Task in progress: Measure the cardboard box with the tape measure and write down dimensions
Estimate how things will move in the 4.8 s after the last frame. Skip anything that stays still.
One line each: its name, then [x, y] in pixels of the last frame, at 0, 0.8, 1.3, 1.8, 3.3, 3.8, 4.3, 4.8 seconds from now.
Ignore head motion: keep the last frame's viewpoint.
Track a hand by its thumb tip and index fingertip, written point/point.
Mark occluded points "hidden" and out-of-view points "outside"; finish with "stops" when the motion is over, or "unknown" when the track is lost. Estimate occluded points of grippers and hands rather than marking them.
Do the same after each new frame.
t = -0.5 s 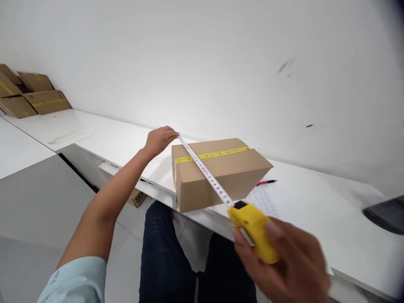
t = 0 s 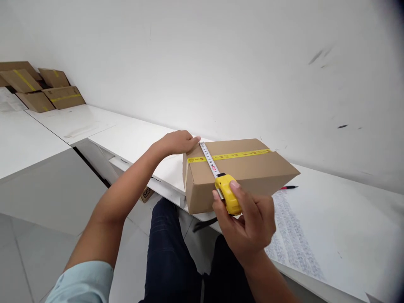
yellow tape measure: [228, 193] [234, 193] [234, 190] [245, 200] [383, 159] [298, 144] [309, 143] outside
left hand: [203, 139]/[189, 151] [217, 160]/[208, 137] [210, 146]/[201, 146] [210, 141]/[195, 143] [169, 161]/[153, 177] unknown
right hand: [220, 189]/[230, 179] [225, 189]/[235, 182] [230, 191]/[239, 183] [242, 202]/[261, 189] [344, 170]/[369, 141] [304, 150]/[305, 130] [309, 150]/[307, 130] outside

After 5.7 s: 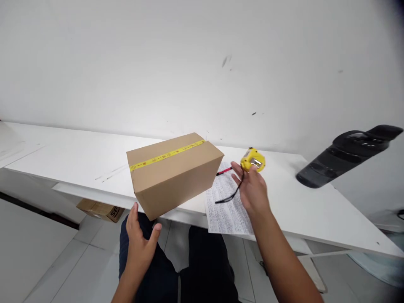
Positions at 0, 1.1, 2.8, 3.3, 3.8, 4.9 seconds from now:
yellow tape measure: [253, 160] [283, 227] [230, 158] [287, 176] [228, 268] [213, 162]
red and black pen: [224, 171] [224, 171] [224, 171] [224, 171] [224, 171] [222, 160]
left hand: [156, 221]/[136, 202] [191, 235]/[187, 196] [159, 199]/[166, 188] unknown
right hand: [252, 162]/[243, 163] [281, 240]/[262, 219] [244, 159]/[236, 158] [305, 184]/[281, 163] [241, 254]/[219, 254] [235, 163]/[234, 165]

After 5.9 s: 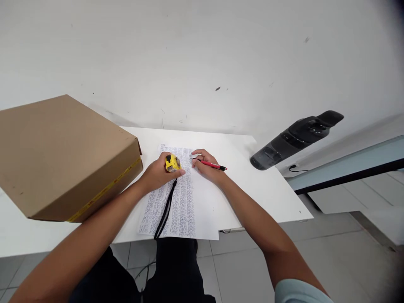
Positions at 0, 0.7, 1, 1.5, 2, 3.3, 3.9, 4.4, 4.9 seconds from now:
cardboard box with yellow tape: [69, 158] [69, 158] [69, 158] [69, 158] [69, 158] [69, 158] [69, 158] [69, 158] [67, 168]
yellow tape measure: [172, 163] [175, 168] [176, 167] [176, 167] [176, 167] [175, 168] [177, 172] [176, 194] [175, 238]
red and black pen: [210, 164] [210, 159] [211, 160] [211, 161] [211, 160] [212, 159] [204, 167] [169, 174] [169, 174]
left hand: [184, 171]/[174, 160] [185, 176]/[176, 163] [186, 176]/[176, 163] [186, 176]/[177, 162] [185, 177]/[177, 162] [186, 177]/[176, 164] [185, 181]/[180, 158] [180, 205]/[187, 196] [122, 222]/[110, 178]
right hand: [193, 160]/[192, 157] [195, 161]/[198, 165] [196, 161]/[199, 166] [196, 162]/[199, 166] [197, 161]/[200, 165] [199, 162]/[203, 166] [194, 161]/[193, 161] [197, 174]/[187, 154] [159, 276]/[176, 210]

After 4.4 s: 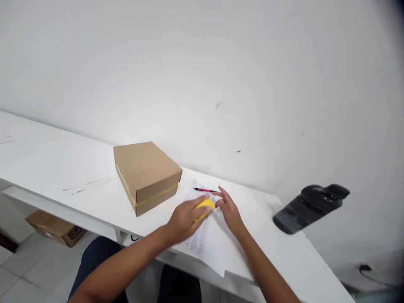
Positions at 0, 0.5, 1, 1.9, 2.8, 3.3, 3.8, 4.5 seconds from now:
cardboard box with yellow tape: [146, 175] [147, 175] [153, 196] [145, 201] [145, 201] [144, 201] [131, 200] [152, 206]
yellow tape measure: [205, 208] [204, 217] [192, 217] [196, 206] [175, 264] [205, 224] [224, 223] [170, 278]
left hand: [206, 217]/[212, 211] [172, 210]/[175, 182] [138, 222]/[150, 203] [100, 209]/[109, 199] unknown
right hand: [220, 204]/[216, 190] [195, 226]/[205, 208] [185, 220]/[192, 209] [192, 211]/[201, 189] [168, 286]/[181, 250] [202, 220]/[209, 224] [220, 218]/[227, 224] outside/[172, 263]

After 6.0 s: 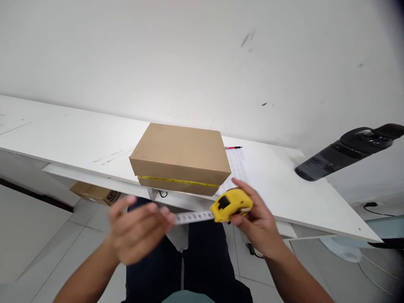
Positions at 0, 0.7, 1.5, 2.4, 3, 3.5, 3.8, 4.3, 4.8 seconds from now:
cardboard box with yellow tape: [181, 160] [183, 164] [183, 151] [187, 151] stops
yellow tape measure: [232, 205] [241, 166] [228, 195] [242, 182] [239, 147] [267, 151] [242, 212] [229, 229] [233, 196]
left hand: [158, 211]/[165, 223] [154, 190]/[138, 183] [178, 122]/[174, 104] unknown
right hand: [231, 214]/[234, 183] [248, 160]/[230, 154] [239, 189]/[218, 184] [249, 196]/[251, 167] [239, 154]/[243, 133] [266, 160]/[268, 139] [248, 220]/[244, 197] [243, 199]/[230, 190] [231, 146]/[232, 144]

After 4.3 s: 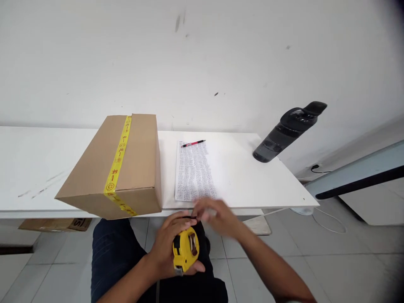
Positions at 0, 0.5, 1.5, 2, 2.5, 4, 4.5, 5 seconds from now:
yellow tape measure: [186, 250] [192, 205] [191, 197] stops
red and black pen: [193, 143] [188, 142] [229, 172] [230, 173] [230, 172] [234, 169] stops
sheet of paper with handwriting: [199, 173] [199, 173] [204, 206] stops
left hand: [205, 277]/[191, 224] [207, 225]/[202, 194] [204, 208]/[197, 190] [205, 210]/[198, 191] stops
right hand: [198, 209]/[188, 200] [193, 145]/[195, 143] [207, 170]/[214, 179] [208, 172]/[215, 181] [206, 171]/[214, 182] [211, 168]/[220, 179] stops

